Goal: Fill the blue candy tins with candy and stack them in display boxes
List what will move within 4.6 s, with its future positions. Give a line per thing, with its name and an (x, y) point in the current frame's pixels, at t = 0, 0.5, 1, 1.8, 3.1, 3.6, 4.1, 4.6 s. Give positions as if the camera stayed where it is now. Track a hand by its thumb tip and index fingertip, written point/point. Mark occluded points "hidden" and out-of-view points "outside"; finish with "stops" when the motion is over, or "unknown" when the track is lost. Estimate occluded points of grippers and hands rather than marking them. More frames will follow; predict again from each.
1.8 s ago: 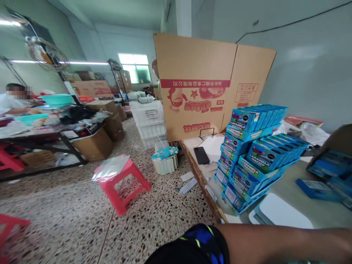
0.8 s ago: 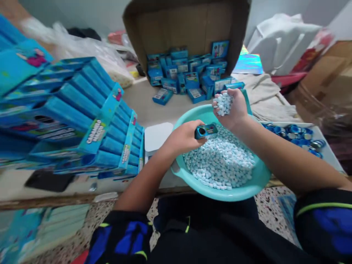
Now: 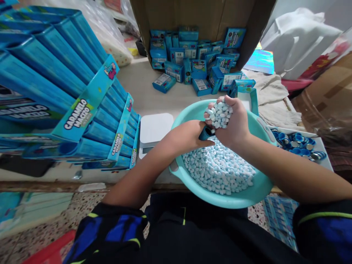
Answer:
blue candy tin: (206, 133) (206, 133) (205, 137) (206, 141) (210, 128) (208, 126) stops
handful of white and blue candies: (220, 114) (221, 115) (221, 115) (224, 114) (235, 107) (233, 107) (231, 110) (229, 111)
left hand: (213, 143)/(209, 131) (213, 143)/(210, 132) (204, 147)/(211, 138) (211, 152)/(215, 122) (217, 140)/(205, 123) (217, 138)/(204, 122) (216, 136)/(202, 120) (215, 135)/(202, 121)

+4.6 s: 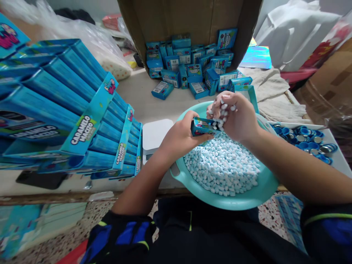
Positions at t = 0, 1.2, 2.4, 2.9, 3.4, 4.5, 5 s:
blue candy tin: (204, 128) (203, 126) (187, 133) (188, 139) (197, 126) (191, 119) (191, 119)
left hand: (213, 137)/(199, 124) (211, 134)/(196, 121) (205, 150)/(194, 137) (200, 144)/(191, 135) (208, 139)/(192, 121) (201, 124)/(182, 114) (201, 123)/(183, 113)
right hand: (223, 87)/(219, 105) (218, 97)/(216, 108) unknown

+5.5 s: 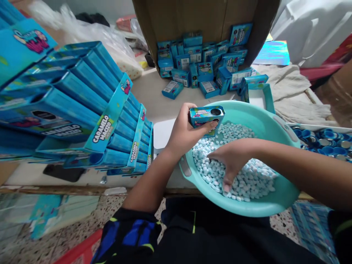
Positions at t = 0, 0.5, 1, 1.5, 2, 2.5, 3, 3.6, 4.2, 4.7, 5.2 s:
blue candy tin: (207, 118) (208, 118) (213, 124) (215, 129) (218, 130) (216, 122) (208, 118) (206, 119) (173, 105) (161, 122) (162, 121)
handful of white and blue candies: hidden hidden (242, 115) (230, 120) (231, 119) (227, 111) hidden hidden hidden hidden hidden
left hand: (217, 123)/(199, 112) (218, 124)/(200, 112) (222, 134)/(211, 118) (224, 140)/(215, 123) (229, 144)/(219, 122) (224, 135)/(213, 116) (218, 125)/(204, 110) (218, 130)/(204, 115) (187, 111)/(166, 104) (167, 124)/(156, 117) (168, 123)/(158, 116)
right hand: (225, 194)/(208, 162) (222, 185)/(211, 167) (229, 110)/(236, 108) (222, 102)/(229, 103) (227, 103)/(231, 105) (228, 103)/(227, 107) (222, 102)/(214, 107) (211, 112)/(207, 111) (203, 130)/(202, 130) (206, 147)/(202, 141) (207, 148)/(203, 140)

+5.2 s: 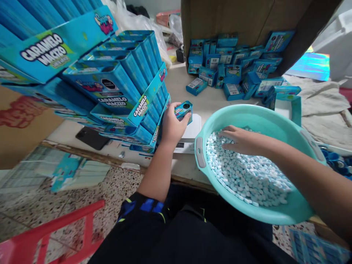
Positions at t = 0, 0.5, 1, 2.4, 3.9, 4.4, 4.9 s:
blue candy tin: (184, 112) (185, 112) (186, 112) (185, 111) (186, 117) (188, 107) (237, 123)
left hand: (189, 115)/(182, 106) (189, 113)/(183, 105) (189, 114)/(183, 104) (189, 114)/(183, 103) (177, 111)/(175, 100) (193, 115)/(182, 92) (235, 129)/(243, 103)
right hand: (221, 146)/(217, 139) (222, 145)/(217, 140) (222, 145)/(218, 139) (224, 151)/(219, 142) (232, 158)/(228, 152) (231, 186)/(221, 156) unknown

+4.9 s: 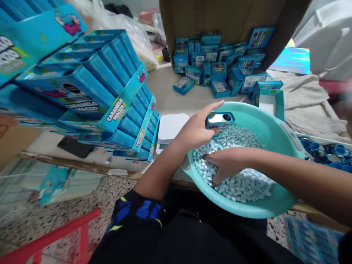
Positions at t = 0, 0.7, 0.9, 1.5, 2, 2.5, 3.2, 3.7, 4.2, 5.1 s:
blue candy tin: (219, 121) (224, 128) (225, 130) (224, 131) (225, 131) (224, 126) (222, 124) (218, 121) (217, 117) (182, 96)
handful of white and blue candies: hidden (244, 113) (240, 115) (233, 118) (229, 119) (234, 119) (230, 118) hidden hidden hidden
left hand: (218, 128)/(224, 101) (223, 136)/(231, 119) (225, 140)/(233, 123) (225, 142)/(233, 125) (225, 142)/(233, 126) (225, 136)/(229, 115) (224, 134)/(227, 113) (226, 130)/(222, 107) (222, 127)/(219, 105) (188, 105)/(179, 87)

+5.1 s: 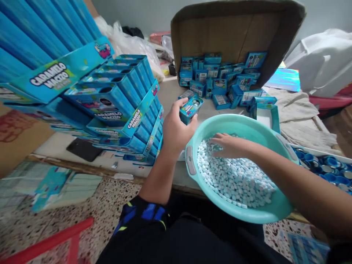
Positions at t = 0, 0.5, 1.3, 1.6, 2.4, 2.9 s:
blue candy tin: (191, 109) (180, 129) (179, 129) (182, 119) (198, 124) (200, 117)
left hand: (195, 117)/(188, 101) (183, 120)/(175, 110) (181, 124)/(172, 111) (183, 128)/(175, 108) (191, 130)/(206, 123) (197, 132)/(210, 129)
right hand: (212, 152)/(209, 145) (218, 156)/(215, 156) unknown

